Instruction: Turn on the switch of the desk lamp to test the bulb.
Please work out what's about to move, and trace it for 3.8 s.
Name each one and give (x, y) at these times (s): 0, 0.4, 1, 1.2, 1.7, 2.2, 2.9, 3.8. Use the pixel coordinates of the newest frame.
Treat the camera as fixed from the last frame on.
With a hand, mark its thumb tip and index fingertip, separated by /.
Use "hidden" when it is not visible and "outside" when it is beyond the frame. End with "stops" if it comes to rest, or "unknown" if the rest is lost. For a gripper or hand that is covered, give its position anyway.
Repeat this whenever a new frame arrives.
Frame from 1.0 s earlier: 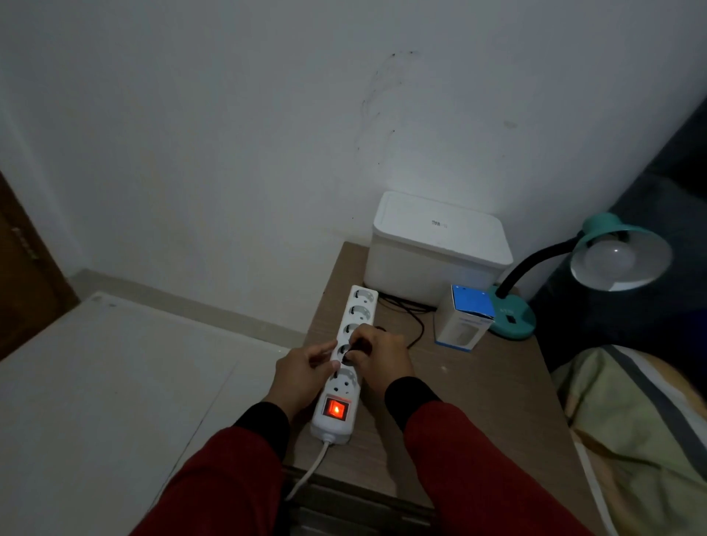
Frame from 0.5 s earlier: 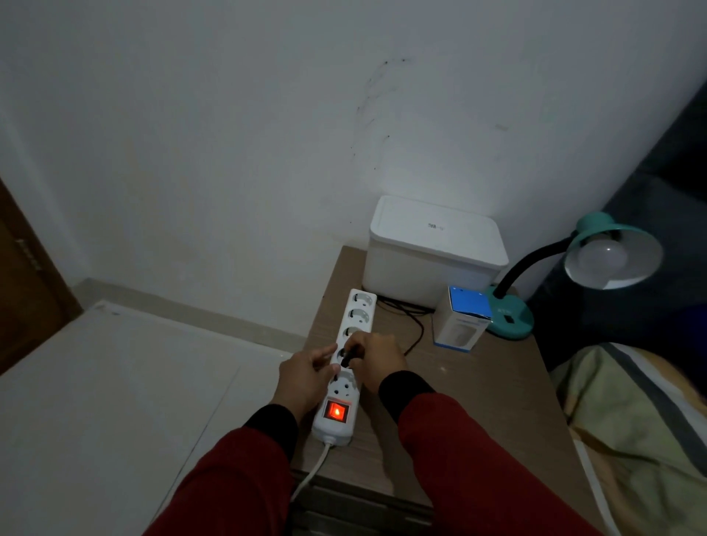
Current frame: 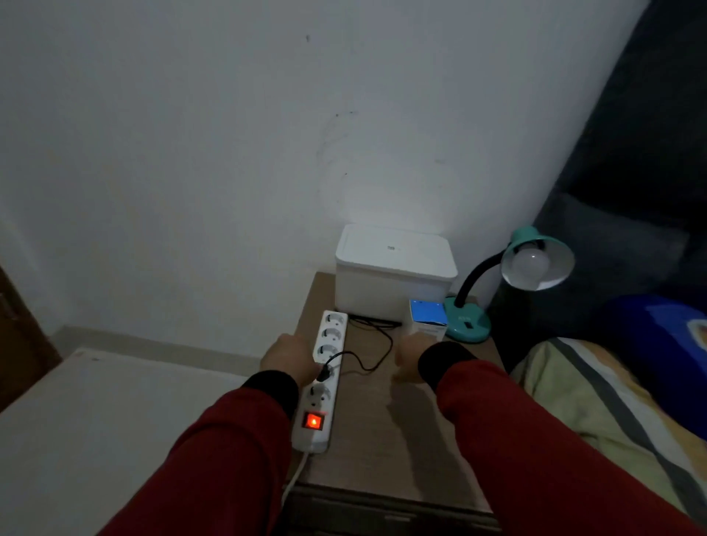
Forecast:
left hand: (324, 363)/(298, 364) (388, 323)/(380, 319) (482, 359)/(468, 342) (475, 356)/(455, 354) (470, 362)/(460, 347) (475, 362)/(458, 337) (476, 364)/(457, 344) (475, 363)/(460, 344)
right hand: (391, 373)/(404, 360) (468, 341)/(478, 325) (494, 348)/(490, 339) (482, 345)/(483, 327) (469, 339)/(469, 328) (470, 340)/(476, 337) (471, 339)/(470, 325) (473, 344)/(469, 327)

